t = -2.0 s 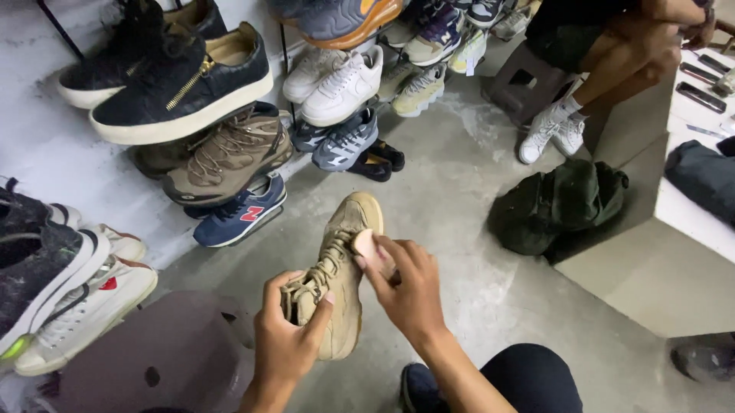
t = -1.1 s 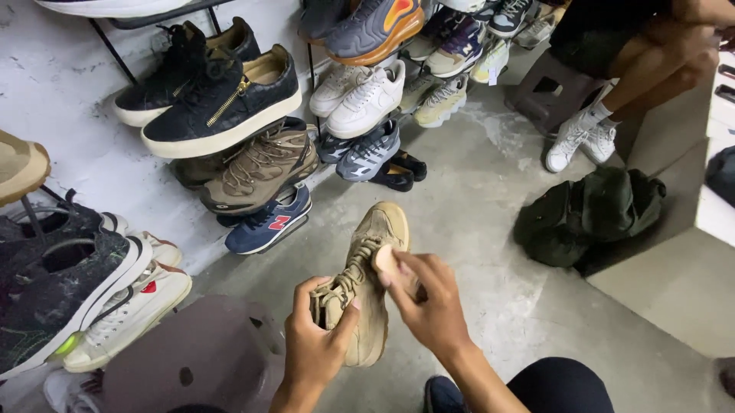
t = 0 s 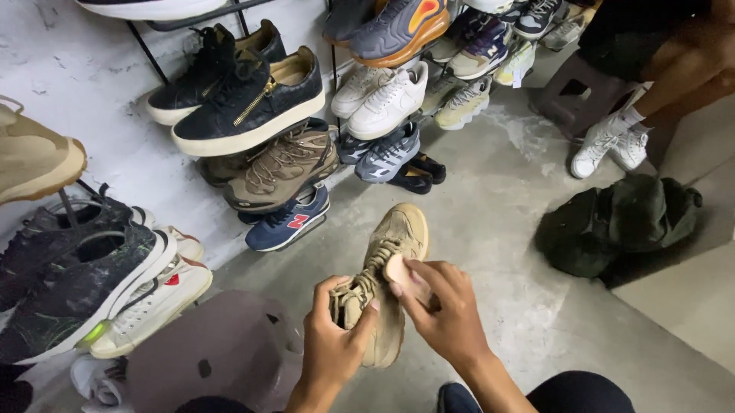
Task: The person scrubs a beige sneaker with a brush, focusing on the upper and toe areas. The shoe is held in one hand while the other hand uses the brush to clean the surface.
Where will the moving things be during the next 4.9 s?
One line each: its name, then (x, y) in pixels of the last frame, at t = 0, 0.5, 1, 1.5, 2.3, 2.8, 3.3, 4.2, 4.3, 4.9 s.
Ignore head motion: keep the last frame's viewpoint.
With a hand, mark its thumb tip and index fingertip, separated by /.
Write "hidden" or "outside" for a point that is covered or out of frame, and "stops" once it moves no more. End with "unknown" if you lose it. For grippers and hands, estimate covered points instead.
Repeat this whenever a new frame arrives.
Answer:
beige sneaker: (384, 282) (383, 283) (381, 291) (383, 334) (382, 302) (379, 300) (378, 302) (379, 304) (378, 305) (366, 304)
small wooden shoe brush: (409, 280) (415, 275) (422, 274) (410, 332) (407, 305) (407, 307) (416, 295) (417, 300) (406, 307) (402, 302)
left hand: (373, 304)/(350, 283) (374, 306)/(351, 283) (376, 312)/(349, 288) (369, 346)/(344, 319) (371, 321)/(349, 300) (370, 321)/(348, 300) (370, 322)/(348, 300) (367, 326)/(346, 302) (367, 326)/(345, 303) (356, 327)/(333, 305)
right hand: (396, 291)/(405, 264) (401, 284)/(412, 260) (408, 278)/(417, 256) (396, 344)/(405, 305) (395, 315)/(406, 284) (393, 314)/(404, 281) (401, 305)/(417, 274) (399, 306)/(417, 275) (393, 317)/(405, 284) (388, 312)/(400, 277)

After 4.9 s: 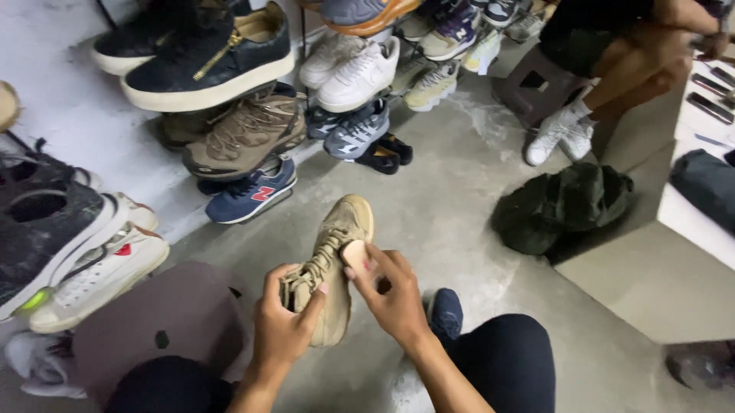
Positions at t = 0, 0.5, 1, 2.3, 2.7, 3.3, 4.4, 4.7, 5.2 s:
beige sneaker: (331, 268) (331, 269) (333, 269) (337, 275) (339, 273) (337, 275) (343, 279) (347, 281) (347, 286)
small wooden shoe brush: (365, 265) (364, 262) (365, 268) (372, 273) (374, 270) (360, 282) (374, 274) (378, 274) (374, 278)
left hand: (320, 289)/(297, 269) (320, 289)/(299, 269) (322, 291)/(300, 269) (327, 297)/(305, 275) (327, 296)/(308, 274) (327, 295)/(306, 276) (332, 300)/(311, 277) (336, 302)/(315, 280) (336, 308)/(314, 287)
right hand: (352, 275)/(364, 242) (356, 269)/(358, 244) (350, 272)/(360, 248) (357, 279)/(367, 251) (360, 279)/(370, 251) (347, 290)/(356, 260) (363, 280)/(372, 253) (366, 280)/(376, 255) (362, 286)/(370, 259)

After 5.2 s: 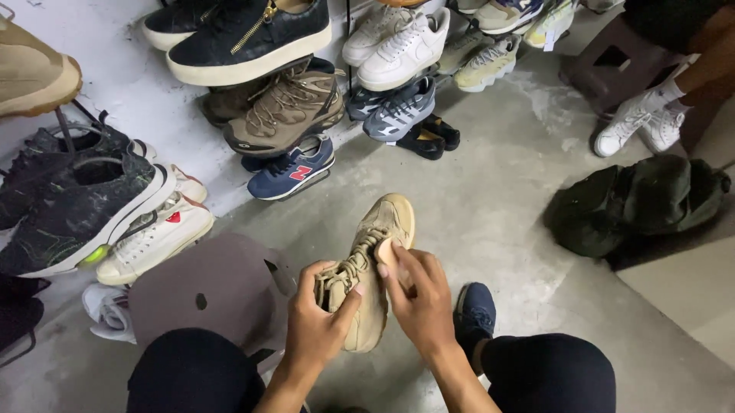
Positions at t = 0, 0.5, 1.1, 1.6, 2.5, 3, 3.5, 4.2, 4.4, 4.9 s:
beige sneaker: (369, 271) (367, 268) (361, 261) (358, 263) (358, 258) (364, 262) (361, 259) stops
small wooden shoe brush: (396, 265) (379, 274) (381, 266) (380, 270) (376, 267) (391, 269) (407, 252) (398, 255) (384, 268) (393, 262)
left hand: (355, 292)/(335, 268) (354, 285)/(331, 264) (349, 278)/(329, 258) stops
right hand: (383, 272)/(393, 244) (365, 282)/(376, 254) (368, 275)/(378, 247) (368, 279)/(376, 250) (364, 278)/(374, 247) (376, 275)/(389, 249) (393, 255)/(406, 233) (384, 260)/(396, 237) (373, 274)/(383, 247) (376, 268)/(389, 242)

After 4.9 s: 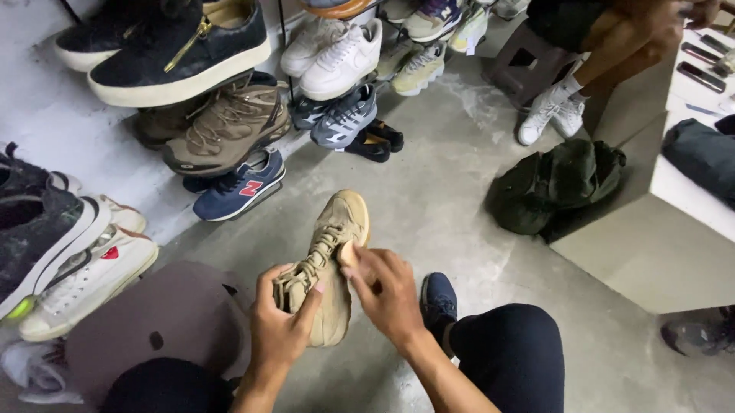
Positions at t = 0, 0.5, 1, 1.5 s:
small wooden shoe brush: (359, 265) (356, 267) (349, 279) (367, 262)
right hand: (344, 273)/(353, 246) (342, 275)/(351, 248) (339, 291)/(345, 261) (354, 271)/(363, 245)

